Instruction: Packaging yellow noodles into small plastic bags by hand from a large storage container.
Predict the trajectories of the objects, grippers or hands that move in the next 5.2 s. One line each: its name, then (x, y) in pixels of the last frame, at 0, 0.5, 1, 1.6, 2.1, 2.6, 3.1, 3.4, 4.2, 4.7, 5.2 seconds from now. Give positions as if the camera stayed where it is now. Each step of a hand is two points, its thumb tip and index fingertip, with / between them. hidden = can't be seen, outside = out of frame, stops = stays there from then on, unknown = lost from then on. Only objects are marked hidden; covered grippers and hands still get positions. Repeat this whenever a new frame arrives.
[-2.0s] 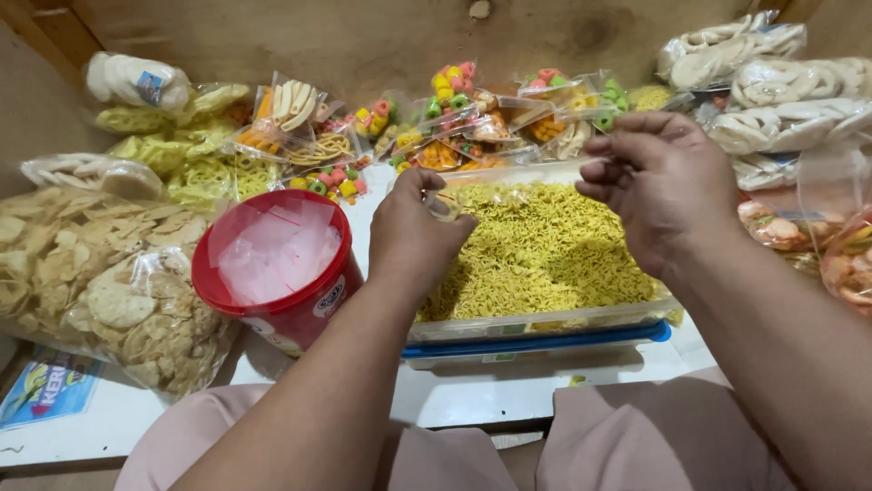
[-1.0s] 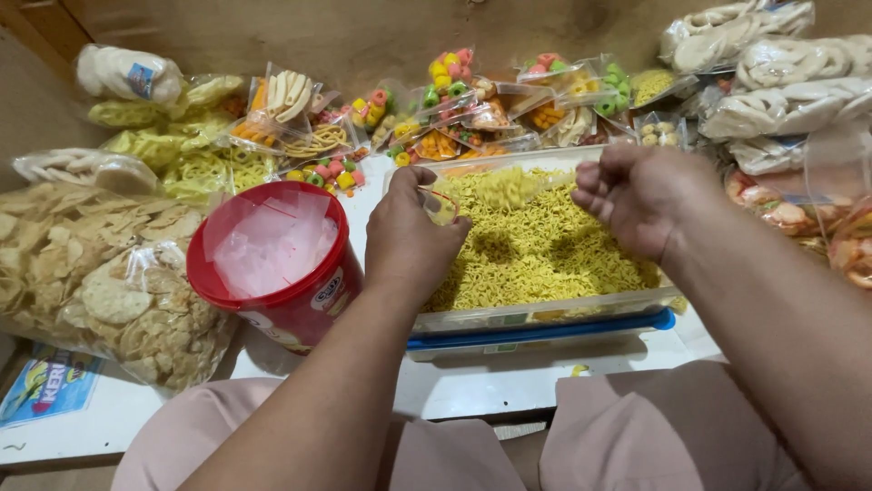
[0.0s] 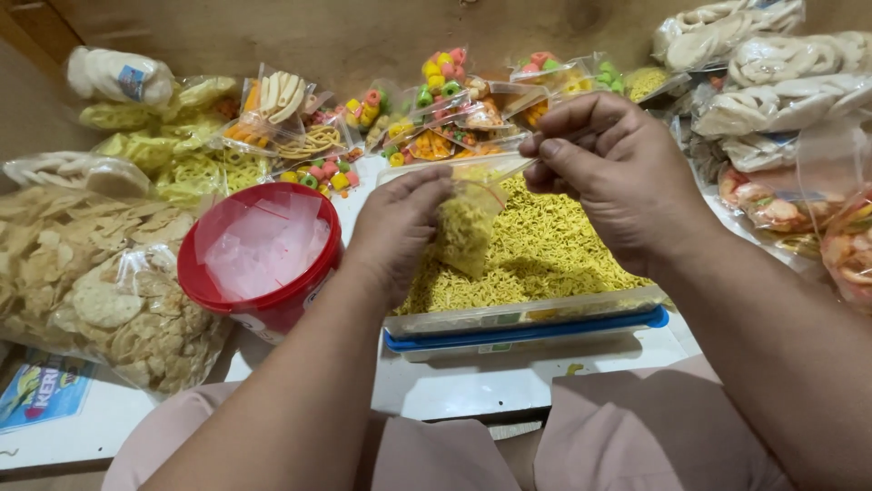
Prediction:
clear plastic spoon: (507, 173) (566, 149) hidden hidden hidden hidden hidden hidden hidden hidden hidden
small clear zip bag: (466, 224) (439, 213) (466, 218) (486, 211) (501, 233) (504, 254) (505, 250) (505, 234) (487, 216) (516, 220) (516, 242)
left hand: (447, 188)/(454, 172) (401, 175)/(413, 169) (416, 184)/(423, 178) (443, 180)/(450, 174) (469, 196)/(474, 196) (500, 220)/(490, 207) (503, 213)/(498, 206) (488, 197)/(495, 195) (473, 207)/(462, 207) (505, 228)/(460, 221) (509, 237)/(500, 263)
right hand: (546, 147)/(548, 132) (609, 120)/(620, 102) (558, 156)/(572, 147) (535, 177)/(525, 185) (539, 189)/(532, 197) (519, 218)/(511, 218) (518, 210)/(506, 205) (518, 193)/(504, 192) (503, 254)/(503, 241) (525, 201)/(539, 224) (530, 200)/(525, 217)

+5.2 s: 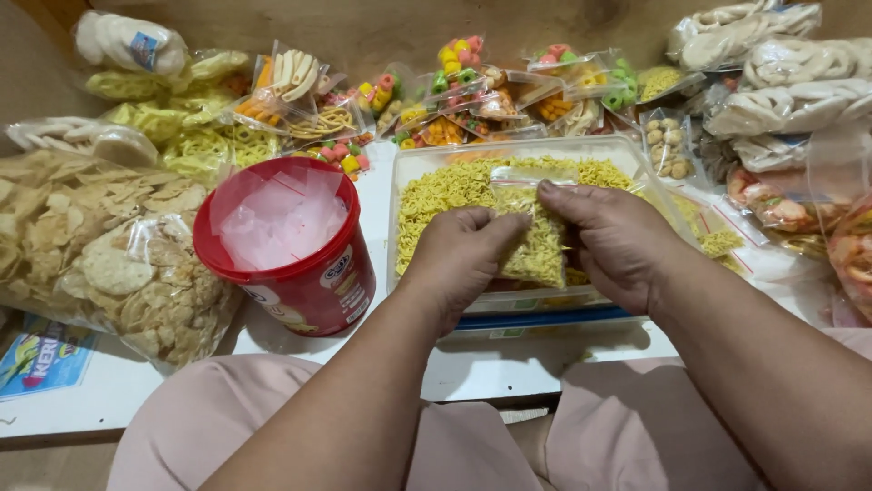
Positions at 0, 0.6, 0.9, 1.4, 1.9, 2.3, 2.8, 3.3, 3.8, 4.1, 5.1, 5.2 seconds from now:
small clear zip bag: (531, 228) (508, 224) (518, 213) (664, 150) hidden hidden hidden hidden hidden hidden hidden hidden
small clear zip bag: hidden hidden hidden hidden hidden (284, 131) (467, 180) (518, 219) (508, 221) (510, 220) (510, 228) (508, 235)
left hand: (526, 222)/(514, 248) (489, 191)/(492, 210) (512, 224)/(476, 207) (493, 205)/(481, 197) (351, 181)/(298, 153) (245, 122)/(249, 116) (420, 156)/(428, 141) (485, 221)/(498, 226) (489, 227)/(494, 230) (502, 228)/(500, 222) (510, 253)/(510, 219) (503, 262)/(504, 227)
right hand: (549, 186)/(541, 204) (516, 214)/(531, 234) (513, 217)/(544, 222) (700, 132)/(681, 133) (578, 233)/(566, 209) (572, 241)/(564, 227) (531, 200)/(511, 200) (523, 230)/(525, 190) (532, 219)/(528, 194) (529, 243)/(515, 238) (511, 243)/(502, 214) (510, 249)/(497, 222)

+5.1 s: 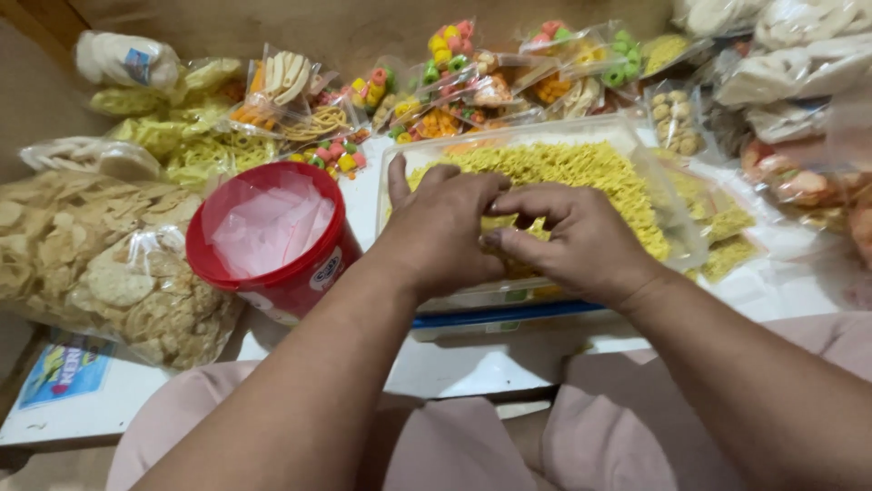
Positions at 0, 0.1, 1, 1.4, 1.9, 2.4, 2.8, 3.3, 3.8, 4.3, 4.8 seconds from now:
clear plastic spoon: hidden hidden hidden (550, 236) (516, 222) (518, 202) (505, 194) (521, 171) (504, 238) (504, 215) (498, 193)
small clear zip bag: (496, 226) (494, 234) (448, 212) (448, 205) (453, 215) (448, 212) (461, 193) (458, 192) (437, 195) (440, 210) (478, 188)
left hand: (497, 252)/(496, 217) (491, 261)/(492, 226) (461, 236)/(437, 190) (463, 228)/(438, 186) (464, 239)/(439, 195) (459, 232)/(423, 199) (480, 221)/(442, 191) (468, 216)/(443, 184) (446, 217)/(417, 185) (427, 235)/(416, 205) (498, 211)/(463, 169)
right hand: (498, 242)/(486, 212) (497, 248)/(483, 221) (527, 214)/(511, 195) (585, 240)/(571, 233) (541, 229)/(528, 223) (555, 205)/(543, 193) (539, 199)/(525, 193) (564, 176)/(542, 168) (538, 239)/(525, 238) (544, 212)/(533, 204) (541, 195)/(516, 182)

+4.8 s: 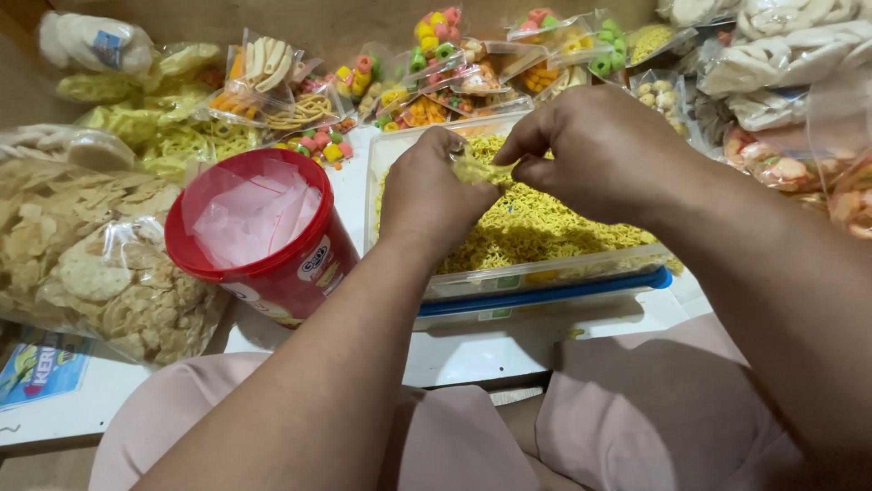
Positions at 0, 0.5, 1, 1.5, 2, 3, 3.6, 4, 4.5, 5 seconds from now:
clear plastic spoon: (490, 168) (536, 222) (517, 207) (494, 168) (490, 149) hidden hidden hidden hidden hidden
small clear zip bag: (469, 170) (422, 182) (429, 193) (467, 172) (469, 151) (469, 195) (493, 197) (488, 186) (492, 196) (493, 210)
left hand: (489, 194)/(454, 152) (426, 206)/(410, 175) (430, 215)/(412, 182) (460, 205)/(449, 165) (493, 178)/(461, 136) (454, 147)/(485, 102) (476, 179)/(482, 166) (450, 161)/(456, 155) (466, 163)/(452, 147) (478, 182)/(481, 178)
right hand: (533, 175)/(507, 162) (585, 215)/(572, 218) (546, 205)/(536, 202) (529, 173)/(520, 167) (537, 151)/(520, 139) (486, 181)/(476, 185) (515, 165)/(511, 166) (532, 148)/(529, 148) (523, 145)/(520, 150) (504, 183)/(499, 180)

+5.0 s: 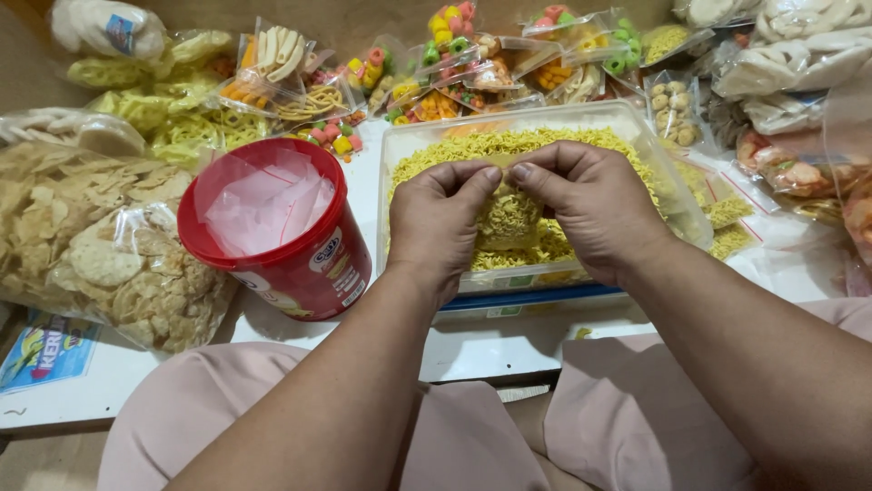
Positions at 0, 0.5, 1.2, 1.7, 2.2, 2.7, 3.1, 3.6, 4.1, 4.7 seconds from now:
small clear zip bag: (507, 206) (507, 208) (513, 190) (507, 179) (510, 178) (504, 192) (507, 199) (663, 115) (671, 147) (671, 147)
left hand: (493, 178)/(496, 173) (496, 178)/(500, 178) (524, 197)/(500, 165) (509, 170)/(470, 175) (496, 160)/(468, 178) (492, 166)/(487, 188) (485, 168)/(484, 188) (473, 174)/(472, 168) (342, 162)/(284, 137) (173, 161)/(206, 164)
right hand: (520, 179)/(514, 176) (516, 182)/(514, 181) (552, 140)/(537, 143) (529, 148)/(527, 165) (512, 155)/(522, 182) (504, 176)/(526, 196) (512, 188)/(528, 196) (651, 126)/(643, 111) (535, 220)/(533, 214) (532, 219)/(529, 216)

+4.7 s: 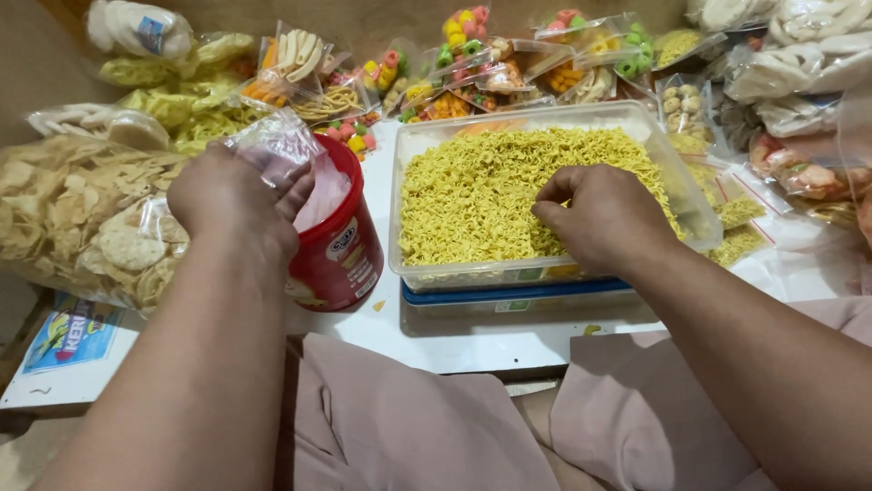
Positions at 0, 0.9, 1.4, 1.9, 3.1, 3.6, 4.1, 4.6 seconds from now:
small clear zip bag: (277, 147) (268, 125) (262, 111) (276, 154) (514, 178) (526, 176) (534, 190) (484, 173)
bunch of empty clear zip bags: hidden hidden (308, 157) (314, 172) stops
left hand: (199, 152)/(230, 156) (304, 182)/(279, 189) (222, 122)/(219, 112) (219, 148)/(239, 118) (524, 209)/(524, 131) (508, 184)/(509, 185) (547, 227)/(528, 133) (491, 201)/(468, 149)
right hand: (548, 215)/(545, 212) (545, 214)/(542, 214) (543, 217)/(544, 218) (542, 215)/(544, 216) (548, 182)/(532, 181) (549, 189)/(541, 171) (555, 219)/(549, 222) (583, 225)/(587, 200)

